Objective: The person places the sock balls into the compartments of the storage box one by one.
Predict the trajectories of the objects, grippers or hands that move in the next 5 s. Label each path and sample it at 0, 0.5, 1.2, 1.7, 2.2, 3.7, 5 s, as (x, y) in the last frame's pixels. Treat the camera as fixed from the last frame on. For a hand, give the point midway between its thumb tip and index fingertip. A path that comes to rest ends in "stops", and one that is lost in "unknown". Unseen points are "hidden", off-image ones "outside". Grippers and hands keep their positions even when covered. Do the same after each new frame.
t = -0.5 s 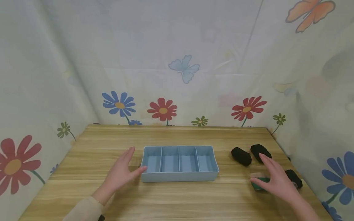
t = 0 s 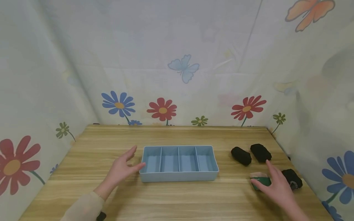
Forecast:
green and beige sock ball: (260, 180) (260, 180) (259, 180) (258, 180) (254, 174) (231, 156) (213, 153)
right hand: (254, 168) (253, 173) (252, 174) (251, 174) (247, 169) (224, 152) (205, 151)

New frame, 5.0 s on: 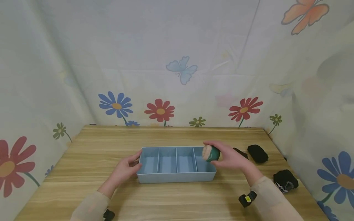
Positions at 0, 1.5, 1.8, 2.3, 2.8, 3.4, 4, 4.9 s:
green and beige sock ball: (211, 153) (203, 162) stops
right hand: (203, 152) (201, 156) (204, 155) (209, 156) (223, 158) (245, 159) (263, 161) (275, 166)

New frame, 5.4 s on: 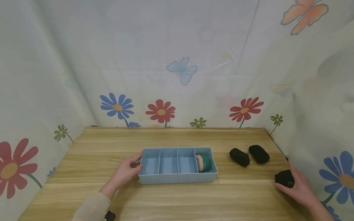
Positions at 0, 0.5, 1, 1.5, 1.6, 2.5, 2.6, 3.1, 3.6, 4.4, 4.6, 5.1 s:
black sock ball with gray pattern: (285, 179) (285, 179) (285, 179) (285, 180) (283, 180) (270, 174) (269, 173) (260, 170) (252, 167) (236, 157) (232, 156) (222, 153)
right hand: (277, 169) (277, 170) (277, 172) (276, 172) (274, 173) (261, 169) (260, 169) (251, 166) (242, 161) (228, 153) (224, 152) (213, 149)

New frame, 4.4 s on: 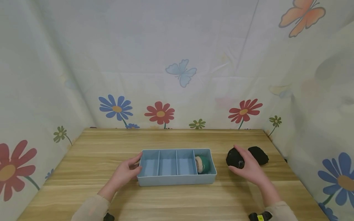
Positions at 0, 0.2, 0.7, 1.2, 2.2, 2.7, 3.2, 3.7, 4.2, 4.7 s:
black sock ball with gray pattern: (235, 158) (231, 157) (221, 154) (209, 153) (190, 157) (187, 160) (186, 162) (185, 163) stops
right hand: (227, 155) (223, 154) (212, 151) (200, 151) (182, 155) (179, 158) (177, 159) (176, 159) (181, 156) (190, 155)

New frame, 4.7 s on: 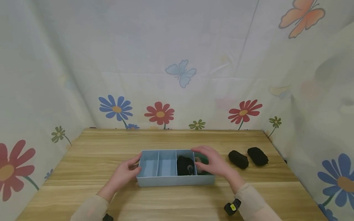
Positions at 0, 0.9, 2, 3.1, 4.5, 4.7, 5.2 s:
right hand: (190, 156) (212, 154) (231, 156) (231, 158) (229, 158) stops

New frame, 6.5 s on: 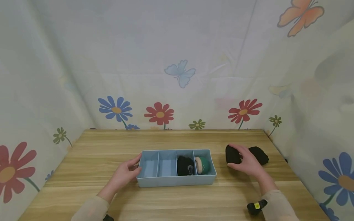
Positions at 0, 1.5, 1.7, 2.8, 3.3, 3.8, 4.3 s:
plain black sock ball: (233, 155) (203, 153) (198, 155) (175, 159) (170, 160) (168, 162) (167, 165)
right hand: (224, 153) (194, 152) (189, 154) (167, 158) (162, 159) stops

